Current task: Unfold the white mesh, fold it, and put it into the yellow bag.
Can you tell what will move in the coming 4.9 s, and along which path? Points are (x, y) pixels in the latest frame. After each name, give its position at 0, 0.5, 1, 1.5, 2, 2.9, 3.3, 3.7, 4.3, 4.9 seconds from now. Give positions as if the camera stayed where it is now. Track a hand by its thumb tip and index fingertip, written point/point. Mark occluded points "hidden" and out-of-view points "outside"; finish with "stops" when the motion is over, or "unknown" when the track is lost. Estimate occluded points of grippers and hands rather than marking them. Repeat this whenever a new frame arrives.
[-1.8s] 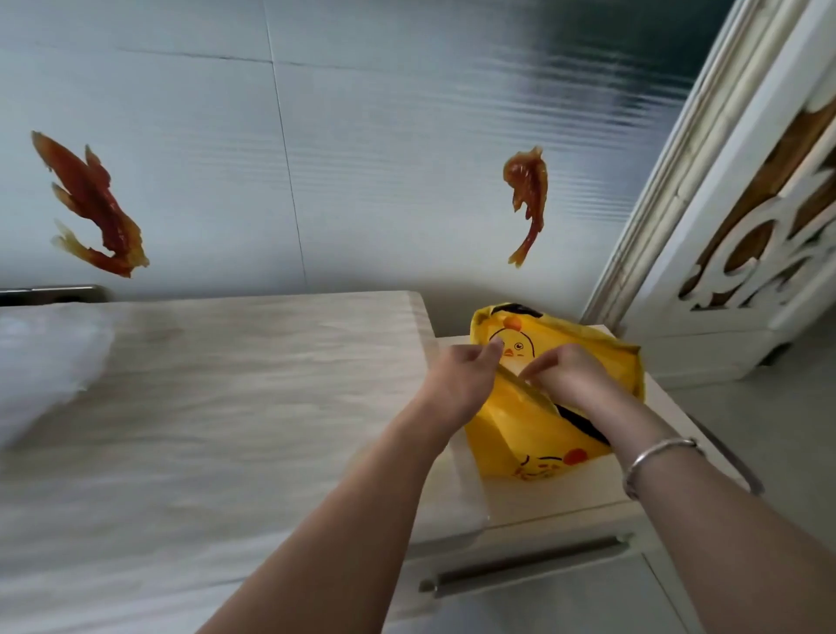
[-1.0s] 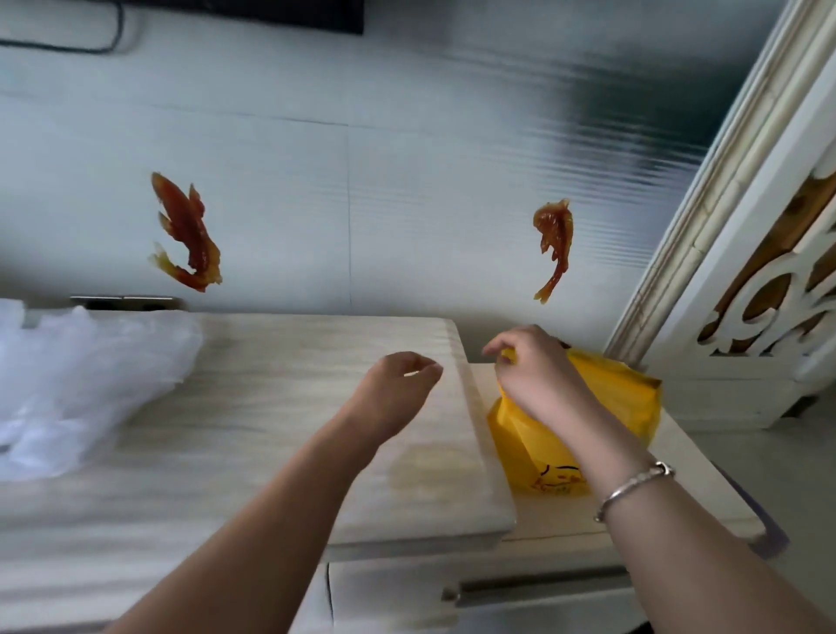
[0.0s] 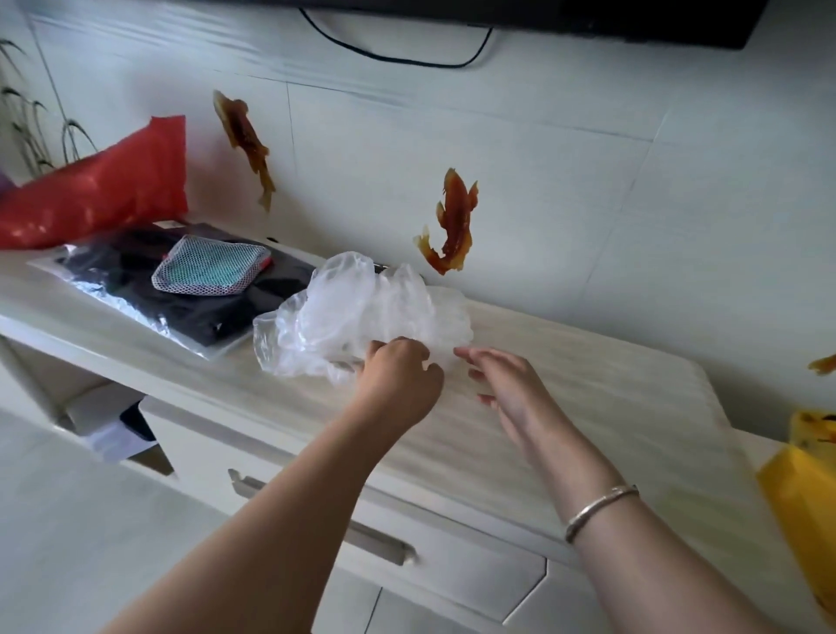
white mesh cover: hidden (542, 402) (550, 401) (673, 401) (759, 482) (731, 429) (742, 470) (723, 441) (730, 480) (732, 416)
white mesh cover: hidden (490, 346) (494, 354) (497, 362) (507, 375) stops
left hand: (429, 359)/(425, 347) (553, 390)/(558, 352) (527, 399)/(544, 377) (547, 408)/(546, 375) (783, 435)/(746, 456) (661, 361)/(662, 370) (711, 344)/(706, 362) (695, 355)/(692, 374) (720, 373)/(720, 393) (645, 365)/(661, 378)
right hand: (469, 352)/(450, 347) (585, 392)/(570, 395) (582, 388)/(559, 407) (769, 391)/(732, 373) (823, 464)/(806, 411) (813, 424)/(793, 430) (752, 406)/(694, 444) (800, 408)/(772, 405) (756, 423)/(705, 444) (795, 397)/(746, 417)

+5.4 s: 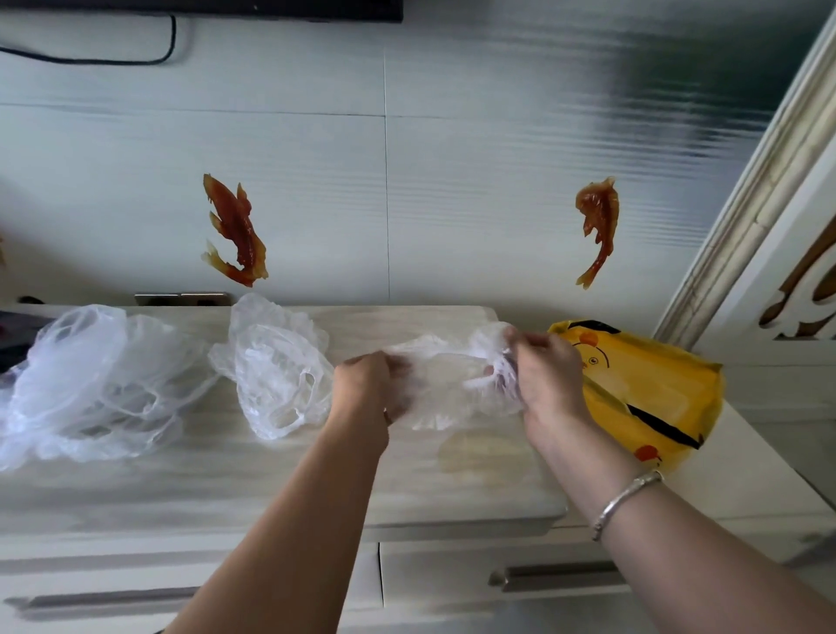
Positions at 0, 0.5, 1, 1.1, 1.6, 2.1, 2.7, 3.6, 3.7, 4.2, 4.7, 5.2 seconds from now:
white mesh cover: (453, 380) (451, 411) (438, 427) (439, 428) (442, 437) (441, 426) (436, 413) (432, 409) (431, 408) (419, 407) (442, 421) (437, 408)
left hand: (385, 370)/(407, 361) (380, 362)/(372, 386) (435, 440)/(427, 391) (440, 455)/(424, 385) (425, 430)/(417, 397) (430, 466)/(420, 428) (391, 389)/(381, 401) (421, 421)/(426, 379) (420, 425)/(417, 379) (390, 416)/(394, 388) (370, 463)/(402, 455) (412, 465)/(428, 422)
right hand: (506, 329)/(506, 339) (504, 362)/(510, 369) (450, 430)/(442, 388) (454, 444)/(449, 387) (473, 485)/(451, 417) (475, 427)/(466, 429) (473, 386)/(492, 411) (439, 412)/(439, 372) (434, 413)/(445, 372) (436, 426)/(435, 373) (434, 476)/(416, 419) (445, 444)/(443, 450)

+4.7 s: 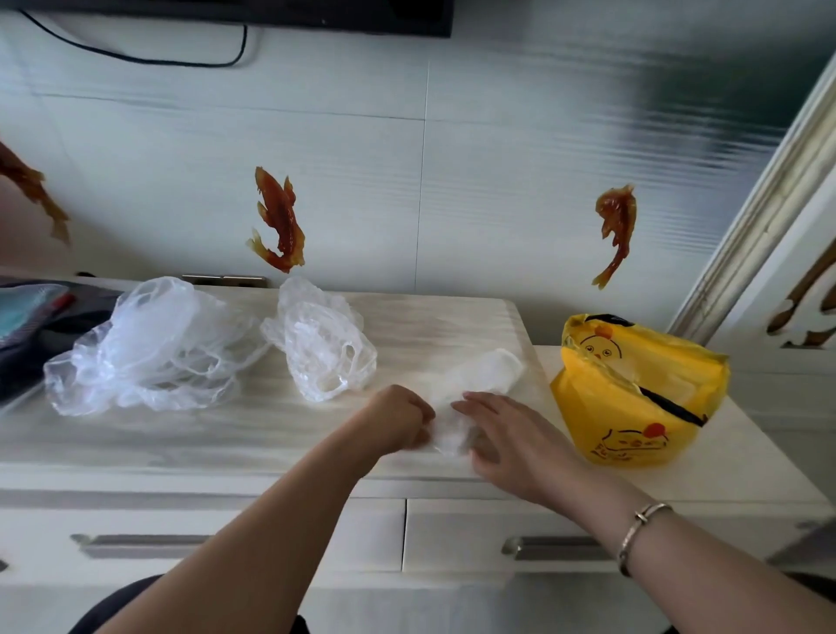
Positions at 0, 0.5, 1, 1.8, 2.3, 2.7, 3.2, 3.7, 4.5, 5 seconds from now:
white mesh cover: (473, 392) (468, 382) (474, 374) (467, 375) (470, 370) (467, 374) (469, 374) (492, 349) (612, 372) hidden
left hand: (408, 425)/(436, 420) (443, 431)/(458, 395) (459, 380)/(453, 401) (429, 387)/(456, 369) (448, 377)/(436, 386) (448, 357)/(439, 342) (460, 375)/(458, 358) (477, 345)/(466, 340) (601, 345)/(592, 348) (576, 348)/(578, 331)
right hand: (464, 440)/(448, 391) (474, 413)/(472, 419) (481, 377)/(496, 381) (468, 405)/(461, 370) (478, 368)/(484, 385) (477, 353)/(483, 368) (476, 358)/(487, 361) (504, 334)/(509, 336) (634, 377)/(617, 373) (642, 371)/(624, 362)

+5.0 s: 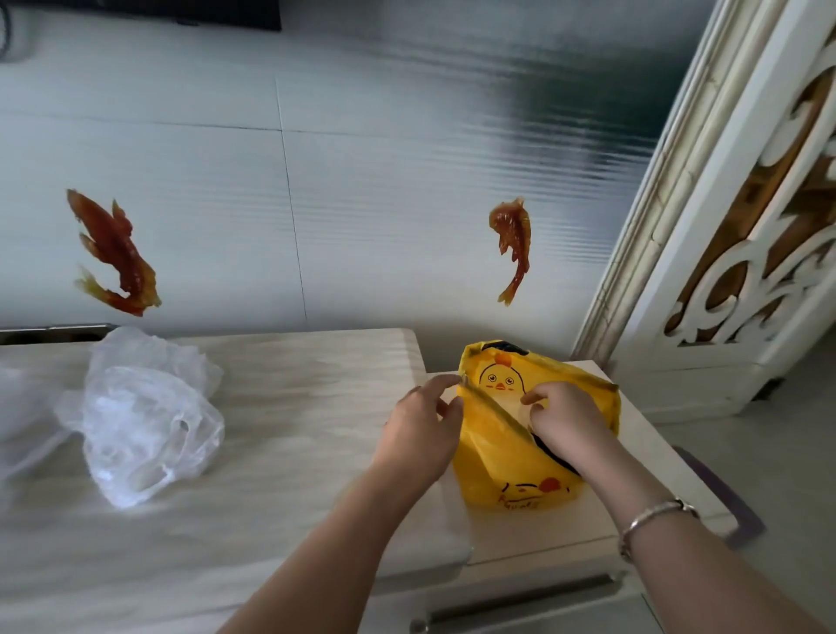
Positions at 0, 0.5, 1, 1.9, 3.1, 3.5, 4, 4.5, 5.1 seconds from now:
white mesh cover: (150, 431) (150, 431) (142, 422) (332, 404) (317, 413) (304, 393) (293, 480) (310, 438) (304, 441)
left hand: (459, 391)/(464, 369) (254, 422)/(273, 388) (84, 457)/(110, 426) (274, 376)/(267, 415) (278, 411)/(303, 426) (215, 383)/(221, 406) (250, 399)/(263, 428) (237, 409)/(224, 406) (305, 496)/(272, 460)
right hand: (538, 403)/(521, 392) (352, 411)/(321, 410) (187, 426)/(157, 427) (349, 371)/(338, 384) (335, 359)/(343, 375) (348, 352)/(353, 368) (281, 419)/(285, 401) (359, 383)/(366, 384) (342, 496)/(312, 454)

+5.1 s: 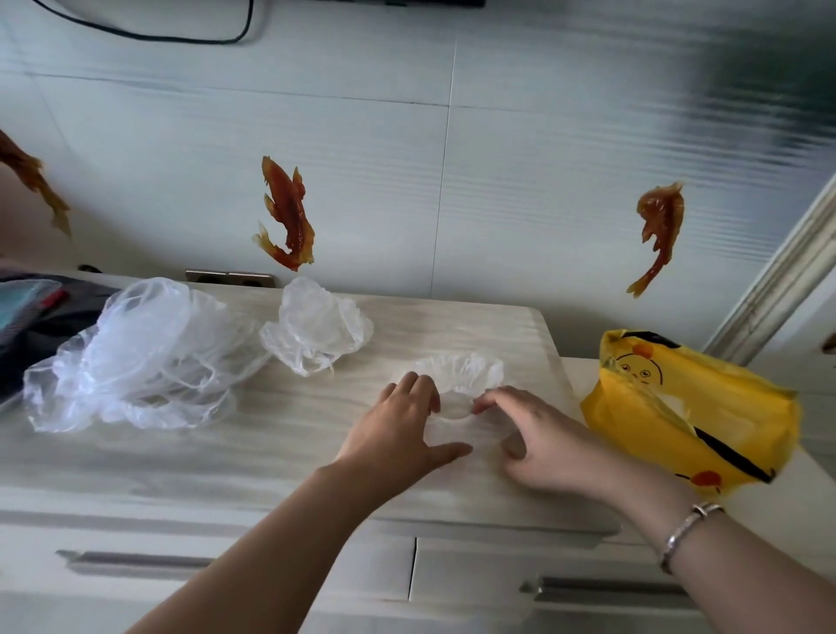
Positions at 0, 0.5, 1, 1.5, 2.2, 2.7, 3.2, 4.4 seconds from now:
white mesh cover: (457, 396) (456, 388) (445, 395) (461, 403) (430, 398) (447, 400) (482, 404) (467, 382)
left hand: (468, 443)/(438, 406) (430, 419)/(424, 403) (402, 362)/(393, 384) (437, 399)/(456, 374) (439, 413)/(410, 361) (363, 415)/(394, 408) (416, 445)/(453, 431) (449, 401)/(446, 398)
right hand: (497, 449)/(470, 408) (490, 379)/(485, 398) (477, 369)/(494, 389) (477, 377)/(489, 371) (443, 408)/(447, 362) (453, 451)/(433, 407) (494, 466)/(468, 431) (479, 390)/(497, 382)

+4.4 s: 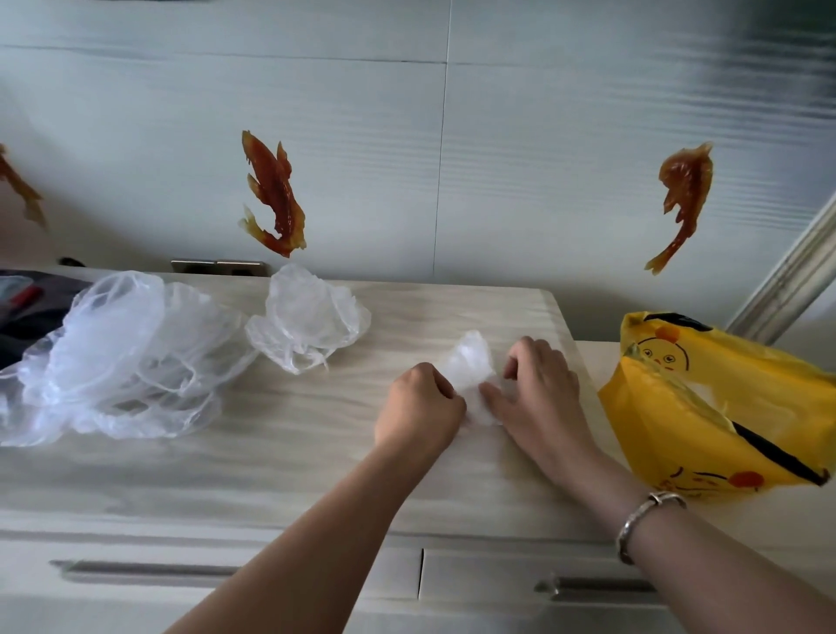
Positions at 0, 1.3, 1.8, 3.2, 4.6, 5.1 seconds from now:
white mesh cover: (474, 376) (474, 372) (474, 382) (576, 372) hidden hidden
left hand: (455, 397)/(451, 395) (456, 395)/(454, 385) (443, 377)/(428, 389) (554, 354)/(531, 333) (528, 370)/(536, 342) (263, 399)/(280, 383)
right hand: (487, 384)/(507, 376) (488, 386)/(492, 391) (484, 361)/(506, 389) (598, 354)/(625, 343) (612, 341)/(601, 352) (347, 376)/(333, 365)

